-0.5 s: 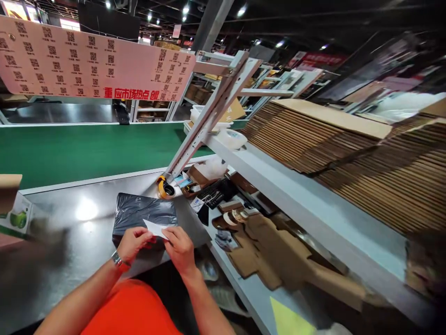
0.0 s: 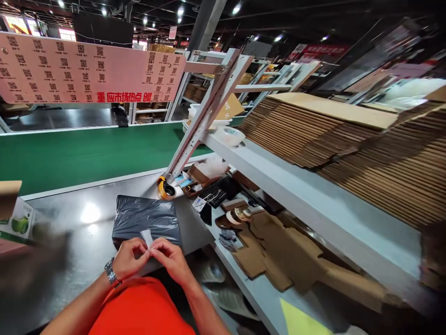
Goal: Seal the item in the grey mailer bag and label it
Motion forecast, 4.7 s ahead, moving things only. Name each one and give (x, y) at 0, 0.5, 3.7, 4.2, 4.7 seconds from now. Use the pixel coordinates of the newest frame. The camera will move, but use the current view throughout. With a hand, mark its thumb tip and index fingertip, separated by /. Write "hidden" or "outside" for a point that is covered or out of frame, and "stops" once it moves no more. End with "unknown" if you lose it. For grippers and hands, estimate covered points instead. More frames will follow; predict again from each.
white shipping label: (147, 239) (134, 212) (136, 221) stops
yellow fragile sticker sheet: (301, 321) (301, 321) hidden (239, 276) hidden
left hand: (152, 251)/(147, 259) (123, 214)/(115, 216) (119, 232)/(113, 212) (179, 234)/(187, 243) unknown

